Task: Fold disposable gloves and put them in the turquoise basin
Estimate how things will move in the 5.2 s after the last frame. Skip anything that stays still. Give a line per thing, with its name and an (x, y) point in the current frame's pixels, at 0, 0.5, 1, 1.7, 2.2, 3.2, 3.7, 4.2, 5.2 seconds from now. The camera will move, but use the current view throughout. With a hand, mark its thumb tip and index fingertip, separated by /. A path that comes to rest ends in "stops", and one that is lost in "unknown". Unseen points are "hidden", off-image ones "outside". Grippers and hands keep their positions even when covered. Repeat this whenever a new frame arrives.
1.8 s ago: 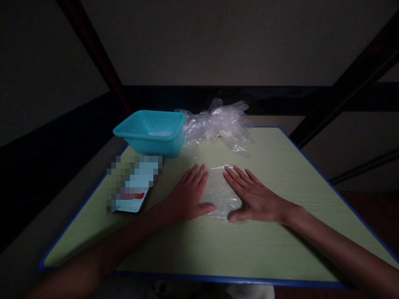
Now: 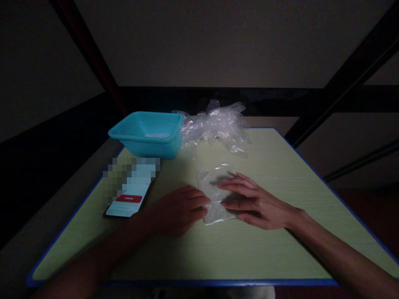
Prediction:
clear disposable plastic glove: (218, 195) (219, 195) (219, 194) (217, 192) (217, 191) (217, 190) (218, 190) (218, 190) (219, 187)
left hand: (198, 214)/(203, 215) (202, 224)/(200, 226) (204, 224)/(197, 232) (205, 228)/(201, 230) (205, 224)/(201, 230) (207, 210)/(212, 201) (207, 208)/(210, 202) (208, 209)/(210, 205) (206, 200)/(197, 209)
right hand: (235, 219)/(222, 208) (239, 207)/(226, 199) (240, 209)/(228, 207) (221, 230)/(219, 224) (222, 226)/(218, 223) (222, 213)/(218, 213) (236, 205)/(226, 199) (236, 204)/(232, 205) (234, 200)/(237, 206)

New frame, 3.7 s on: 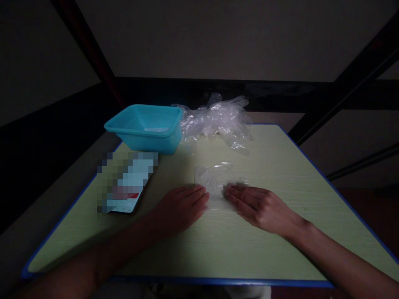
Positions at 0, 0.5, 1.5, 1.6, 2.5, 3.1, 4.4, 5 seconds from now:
clear disposable plastic glove: (217, 187) (217, 187) (218, 184) (218, 184) (215, 180) (216, 179) (225, 178) (222, 176)
left hand: (206, 205)/(209, 199) (206, 206)/(208, 202) (204, 198)/(196, 206) (205, 193)/(191, 205) (201, 174)/(201, 177) (191, 176)/(196, 173) (212, 214)/(217, 185) (214, 214)/(218, 185)
right hand: (236, 203)/(226, 196) (235, 202)/(232, 203) (234, 198)/(236, 204) (233, 194)/(236, 200) (228, 179)/(226, 172) (228, 177)/(223, 159) (244, 181)/(237, 160) (217, 232)/(217, 189)

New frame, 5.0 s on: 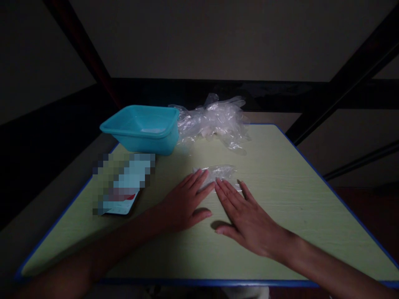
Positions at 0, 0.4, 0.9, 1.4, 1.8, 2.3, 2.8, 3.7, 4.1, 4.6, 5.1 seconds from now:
clear disposable plastic glove: (218, 177) (220, 180) (211, 178) (210, 178) (210, 179) (212, 180) (215, 179) (215, 176) (212, 176) (211, 186) (210, 190)
left hand: (209, 215)/(214, 185) (208, 214)/(214, 186) (210, 207)/(210, 178) (211, 210)/(207, 180) (210, 210)/(206, 179) (209, 210)/(206, 180) (209, 210)/(206, 179) (211, 210)/(206, 179) (209, 210)/(206, 174) (196, 191)/(201, 192) (205, 195)/(203, 187)
right hand: (212, 233)/(213, 190) (239, 225)/(245, 188) (201, 188)/(211, 162) (202, 190)/(208, 164) (202, 189)/(205, 167) (210, 187)/(217, 164) (220, 185)/(227, 163) (206, 193)/(208, 193) (208, 193)/(212, 198) (215, 199)/(209, 203) (215, 196)/(222, 213)

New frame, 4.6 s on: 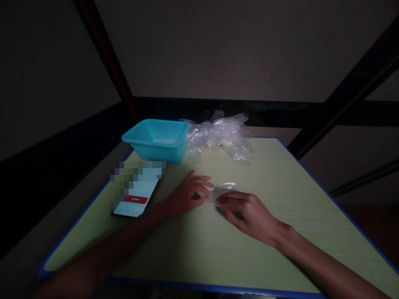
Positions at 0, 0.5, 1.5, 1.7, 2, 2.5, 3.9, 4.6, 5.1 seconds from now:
left hand: (203, 198)/(208, 199) (215, 200)/(213, 194) (212, 190)/(208, 193) (213, 194)/(210, 194) (211, 191)/(207, 196) (213, 191)/(209, 194) (210, 186)/(207, 191) (208, 181)/(202, 187) (204, 178)/(200, 184)
right hand: (223, 206)/(216, 210) (224, 201)/(229, 219) (224, 190)/(224, 190) (222, 191)/(223, 192) (222, 192)/(224, 193) (221, 195)/(224, 194) (233, 187)/(227, 195) (233, 186)/(228, 193) (233, 185)/(229, 192)

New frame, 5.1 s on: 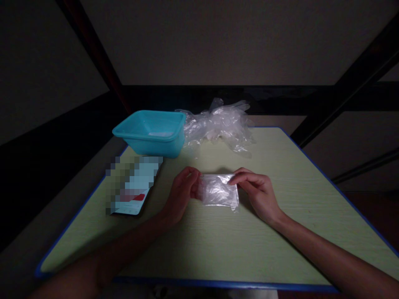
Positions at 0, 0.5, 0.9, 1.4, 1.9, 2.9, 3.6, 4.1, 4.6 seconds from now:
clear disposable plastic glove: (219, 190) (220, 190) (221, 190) (219, 190) (219, 191) (224, 211) (212, 184) (213, 185) (218, 188)
left hand: (203, 173)/(199, 178) (207, 178)/(203, 179) (206, 180)/(203, 178) (206, 175)/(201, 181) (214, 188)/(205, 179) (226, 203)/(218, 211) (216, 181)/(215, 187) (217, 182)/(220, 192) (220, 188)/(219, 196)
right hand: (234, 179)/(230, 186) (235, 179)/(230, 187) (235, 178)/(231, 185) (235, 179)/(231, 185) (232, 177)/(227, 175) (226, 189)/(222, 180) (229, 187)/(223, 159) (224, 225)/(235, 162) (216, 211)/(214, 179)

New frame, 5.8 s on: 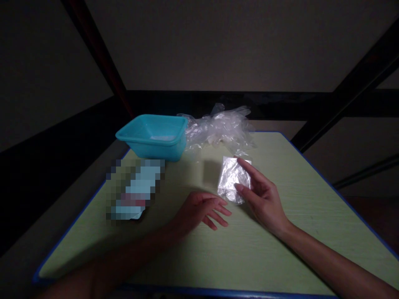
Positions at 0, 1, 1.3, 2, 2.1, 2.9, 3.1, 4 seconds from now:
left hand: (224, 200)/(226, 207) (215, 190)/(210, 195) (213, 190)/(211, 197) (214, 193)/(211, 198) (214, 193)/(211, 197) (225, 198)/(217, 208) (224, 198)/(217, 208) (223, 205)/(221, 209)
right hand: (236, 184)/(239, 159) (231, 191)/(236, 160) (231, 190)/(237, 160) (233, 189)/(238, 160) (233, 189)/(237, 159) (231, 195)/(234, 164) (230, 196)/(233, 164) (231, 193)/(236, 162)

